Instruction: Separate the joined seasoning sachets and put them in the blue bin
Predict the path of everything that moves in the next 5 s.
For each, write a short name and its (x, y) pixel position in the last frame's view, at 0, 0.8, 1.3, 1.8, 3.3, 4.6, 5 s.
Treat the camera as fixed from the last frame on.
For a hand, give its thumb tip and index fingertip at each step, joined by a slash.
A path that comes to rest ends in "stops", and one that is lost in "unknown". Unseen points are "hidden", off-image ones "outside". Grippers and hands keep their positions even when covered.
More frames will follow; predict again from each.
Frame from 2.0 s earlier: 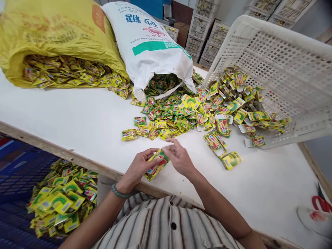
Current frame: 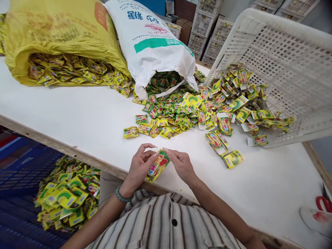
small yellow-green carton: (213, 140) (213, 140) (213, 140) (213, 140) (210, 137) (168, 180) (168, 180)
left hand: (160, 153)/(154, 147) (160, 153)/(155, 148) (163, 155)/(161, 150) (163, 156)/(160, 149) unknown
right hand: (165, 153)/(159, 150) (171, 159)/(166, 153) (168, 157)/(164, 152) (168, 156)/(164, 151) (205, 141)/(206, 134) (172, 144)/(172, 144) (171, 148)/(172, 146)

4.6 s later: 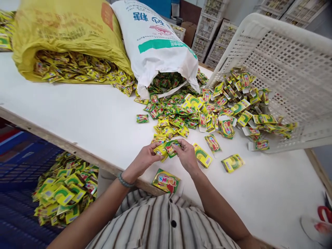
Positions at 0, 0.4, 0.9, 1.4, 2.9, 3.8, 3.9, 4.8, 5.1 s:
small yellow-green carton: (166, 181) (166, 181) (172, 184) (169, 164) (164, 170) (163, 164) (163, 162) (161, 166) (160, 169)
bunch of yellow and green sachets: (168, 148) (167, 150) (187, 149) (185, 148) hidden hidden hidden hidden hidden
left hand: (167, 156)/(166, 146) (170, 155)/(167, 147) (168, 185)/(175, 174) (174, 156)/(169, 156) (172, 162)/(172, 155) (166, 154)/(165, 147) (165, 152)/(163, 146) stops
right hand: (172, 144)/(171, 144) (170, 148)/(171, 147) (185, 148)/(186, 149) (187, 147)/(186, 144) (174, 154)/(166, 160) (172, 154)/(169, 145) unknown

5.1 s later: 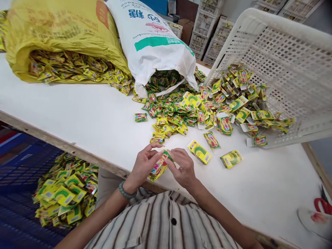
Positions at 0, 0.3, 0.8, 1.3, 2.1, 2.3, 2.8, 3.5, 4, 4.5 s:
small yellow-green carton: (160, 166) (148, 165) hidden hidden hidden hidden hidden hidden hidden hidden
bunch of yellow and green sachets: hidden hidden hidden hidden (192, 135) (194, 137) (187, 143) (189, 144) (189, 147) (203, 140)
left hand: (165, 152)/(163, 146) (154, 153)/(151, 146) (136, 141)/(133, 136) (169, 142)/(167, 143) (188, 137)/(185, 132) (191, 140)/(188, 137) (186, 139)/(182, 138) (187, 143)/(181, 140) (191, 145)/(185, 142) (190, 166)/(193, 148)
right hand: (167, 160)/(164, 151) (162, 160)/(159, 152) (182, 139)/(182, 132) (187, 126)/(185, 124) (201, 136)/(200, 137) (199, 135)/(200, 135) (190, 144)/(192, 140) (192, 145)/(190, 139) (188, 150)/(189, 139) (202, 139)/(203, 138)

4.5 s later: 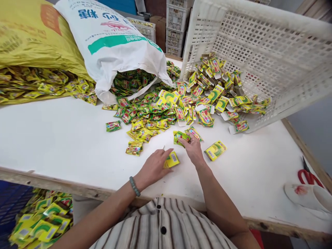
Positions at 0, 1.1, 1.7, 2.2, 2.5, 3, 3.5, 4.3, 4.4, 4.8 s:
small yellow-green carton: (170, 160) (155, 156) (154, 158) (155, 159) (157, 158) (153, 159) (153, 155) (152, 153) (153, 153) (155, 156)
bunch of yellow and green sachets: (181, 138) (172, 146) (169, 147) (169, 148) (169, 145) (166, 146) (162, 145) hidden hidden hidden
left hand: (171, 168)/(172, 148) (158, 158)/(157, 149) (161, 156)/(160, 147) (162, 157)/(161, 148) (162, 155)/(162, 146) (159, 155)/(160, 146) (159, 152)/(158, 145) (153, 144)/(151, 139) (153, 143)/(151, 138) (160, 153)/(158, 143)
right hand: (179, 137)/(182, 135) (170, 145)/(171, 139) (168, 146)/(169, 144) (167, 150)/(168, 139) (168, 146)/(171, 136) (164, 147)/(168, 138) (165, 146)/(167, 136) (162, 146)/(166, 138) (160, 147)/(164, 140) (162, 148)/(163, 150)

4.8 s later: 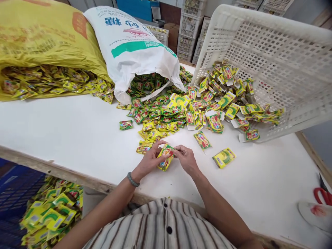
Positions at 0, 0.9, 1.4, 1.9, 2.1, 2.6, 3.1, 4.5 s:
small yellow-green carton: (165, 158) (164, 162) (162, 161) (161, 162) (162, 162) (110, 168) hidden hidden
small yellow-green carton: (202, 140) (202, 140) (202, 140) (202, 140) (202, 140) (202, 140) (170, 151) (173, 147)
left hand: (171, 156)/(168, 145) (169, 152)/(163, 147) (166, 149)/(162, 146) (165, 149)/(162, 146) (166, 149)/(162, 146) (136, 152)/(129, 148) (118, 151)/(113, 148) (97, 188)/(103, 172)
right hand: (172, 151)/(173, 152) (171, 151)/(171, 151) (171, 150)/(167, 150) (169, 153)/(165, 153) (169, 152)/(166, 149) (190, 141)/(192, 135) (171, 155)/(171, 144) (173, 153)/(177, 142)

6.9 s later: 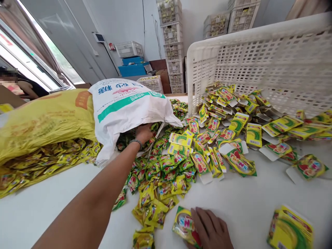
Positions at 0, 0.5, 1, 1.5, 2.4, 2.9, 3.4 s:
small yellow-green carton: (187, 225) (188, 227) outside outside outside outside outside
handful of green sachets: (148, 136) (171, 177) (157, 199) stops
left hand: (155, 132)/(154, 124) (169, 183)/(171, 163) outside outside outside outside outside
right hand: (192, 233)/(190, 213) (191, 244)/(191, 214) outside outside/(169, 245) outside outside (170, 216)/(163, 211)

